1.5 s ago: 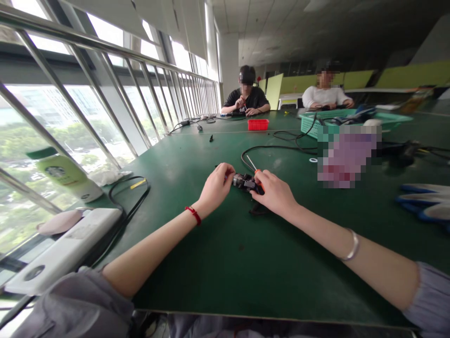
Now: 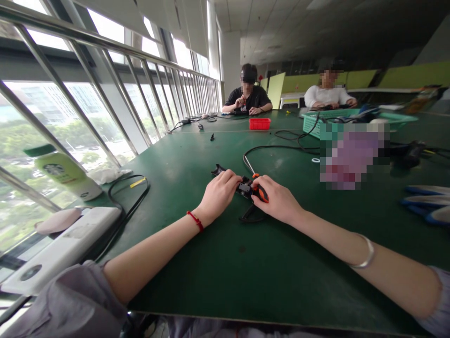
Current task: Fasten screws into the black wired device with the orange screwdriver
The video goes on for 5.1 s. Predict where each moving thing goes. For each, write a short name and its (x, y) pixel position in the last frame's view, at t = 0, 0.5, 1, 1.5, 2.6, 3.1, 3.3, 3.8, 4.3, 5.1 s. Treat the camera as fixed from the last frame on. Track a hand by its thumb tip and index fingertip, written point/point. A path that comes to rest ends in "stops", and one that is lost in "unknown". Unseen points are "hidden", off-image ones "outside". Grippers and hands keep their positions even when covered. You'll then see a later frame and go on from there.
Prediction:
orange and black screwdriver: (257, 180) (257, 180) (257, 182) (257, 181) (272, 148) (283, 157) (281, 159) (277, 164) stops
left hand: (239, 183)/(241, 182) (239, 187)/(241, 186) (242, 188)/(245, 185) (251, 192)/(248, 193) (249, 193)/(247, 177) (247, 190)/(248, 176) stops
right hand: (255, 197)/(254, 191) (257, 195)/(254, 190) (257, 195)/(254, 190) (260, 196)/(255, 189) (268, 157)/(262, 139) (287, 158)/(281, 158) (282, 162)/(278, 163) (276, 167)/(274, 168) stops

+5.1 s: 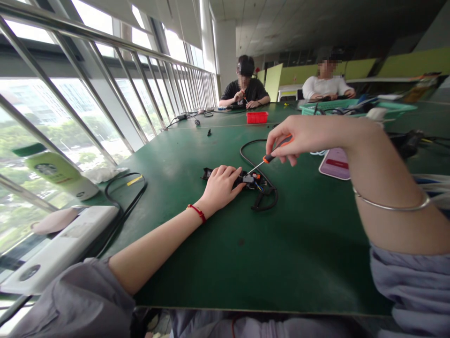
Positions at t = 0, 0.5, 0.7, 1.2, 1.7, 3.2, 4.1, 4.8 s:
orange and black screwdriver: (272, 155) (272, 157) (272, 155) (272, 155) (271, 156) (267, 160) (266, 164) (268, 159)
right hand: (272, 157)/(271, 160) (272, 159)/(271, 162) (272, 157)/(270, 160) (272, 156)/(272, 160) (267, 154)/(271, 157) (261, 159)/(267, 153) (266, 173)/(259, 157) (265, 166)/(265, 156)

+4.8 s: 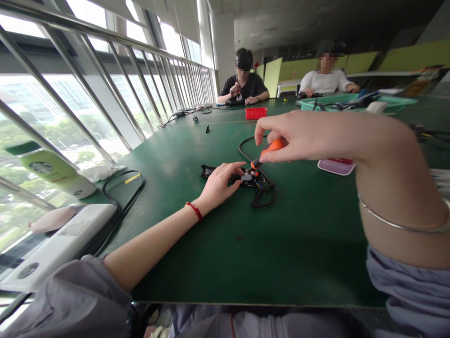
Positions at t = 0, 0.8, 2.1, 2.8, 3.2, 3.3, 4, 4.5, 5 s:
orange and black screwdriver: (266, 155) (265, 156) (256, 149) (263, 152) (259, 151) (261, 154) (259, 152) stops
right hand: (263, 161)/(263, 151) (258, 152)/(272, 154) (258, 149)/(255, 147) (256, 142)/(263, 141) (254, 148)/(253, 129) (252, 144)/(255, 134) (255, 148)/(257, 139) (250, 140)/(251, 134) (249, 145)/(251, 140)

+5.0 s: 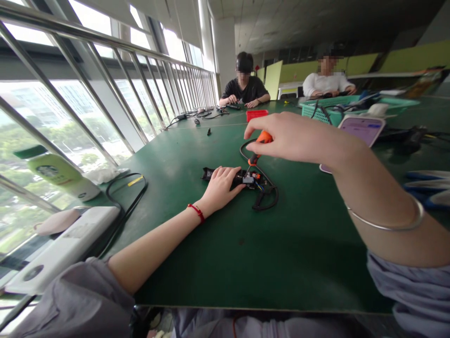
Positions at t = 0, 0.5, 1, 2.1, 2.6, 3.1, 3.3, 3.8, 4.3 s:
orange and black screwdriver: (256, 156) (255, 152) (275, 170) (280, 176) (279, 172) (277, 171) (279, 177) (261, 187) (261, 187)
black wired device: (239, 178) (240, 178) (238, 181) (238, 181) (238, 181) (235, 180) (233, 180) (214, 174) (215, 174)
left hand: (244, 185)/(242, 170) (244, 185)/(241, 169) (237, 188)/(240, 169) (239, 189)/(238, 171) (240, 188)/(238, 169) (237, 185)/(234, 177) (234, 185)/(231, 177) (216, 181)/(209, 179) (216, 182)/(211, 177)
right hand: (250, 149)/(251, 143) (249, 148)/(255, 144) (275, 174)/(279, 156) (275, 172)/(280, 162) (277, 173)/(281, 157) (277, 177)/(282, 161) (274, 176)/(276, 174) (261, 199)/(253, 193) (261, 197)/(254, 192)

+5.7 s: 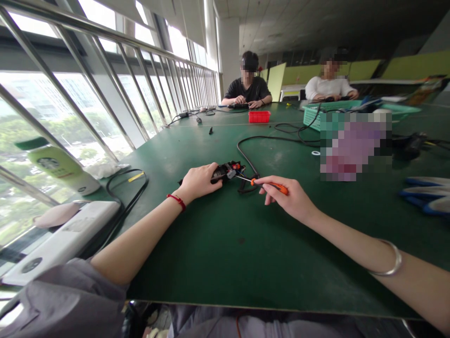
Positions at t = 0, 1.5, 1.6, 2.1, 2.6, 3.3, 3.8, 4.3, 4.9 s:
orange and black screwdriver: (263, 184) (267, 180) (266, 181) (267, 177) (254, 197) (254, 195) (273, 170) (269, 180) (267, 183)
black wired device: (219, 173) (219, 173) (219, 173) (218, 172) (165, 157) (157, 154) (244, 176) (239, 173) (239, 173)
left hand: (220, 181)/(216, 174) (219, 181)/(215, 174) (219, 181)/(215, 174) (224, 178)/(216, 174) (175, 163)/(161, 165) (157, 157)/(148, 150) (241, 182)/(240, 172) (194, 164)/(198, 156) (180, 167)/(186, 166)
right hand: (264, 186)/(256, 185) (269, 183)/(269, 173) (272, 177)/(269, 175) (270, 179)/(270, 174) (260, 209)/(247, 195) (263, 204)/(251, 195) (275, 176)/(278, 172) (270, 186)/(270, 182) (269, 189)/(268, 186)

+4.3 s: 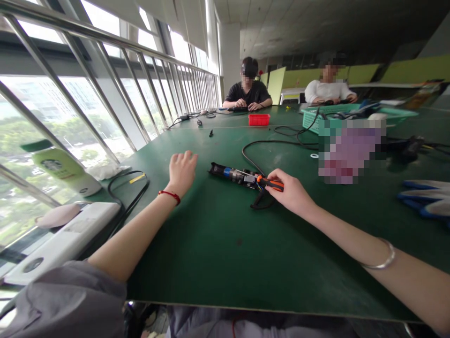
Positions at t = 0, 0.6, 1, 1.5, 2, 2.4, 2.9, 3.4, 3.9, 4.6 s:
orange and black screwdriver: (267, 182) (265, 185) (265, 186) (269, 176) (269, 177) (269, 178) (268, 178) (268, 178) (268, 178) (276, 167)
black wired device: (238, 176) (238, 176) (238, 176) (238, 177) (243, 183) (243, 183) (243, 183) (243, 183) (242, 182) (238, 179)
left hand: (194, 167)/(198, 159) (180, 169)/(186, 168) (185, 171)/(191, 171) (198, 163)/(201, 164) (238, 181)/(242, 181) (239, 180)/(243, 180) (239, 180)/(243, 182) (239, 180)/(246, 177) (248, 185)/(249, 184) (237, 187)/(235, 170)
right hand: (268, 188)/(269, 184) (268, 192)/(267, 188) (268, 192)/(266, 189) (269, 183)/(271, 180) (267, 184)/(270, 181) (267, 185)/(269, 182) (267, 184)/(269, 182) (266, 185)/(267, 183) (266, 185)/(266, 182) (281, 174)/(281, 164)

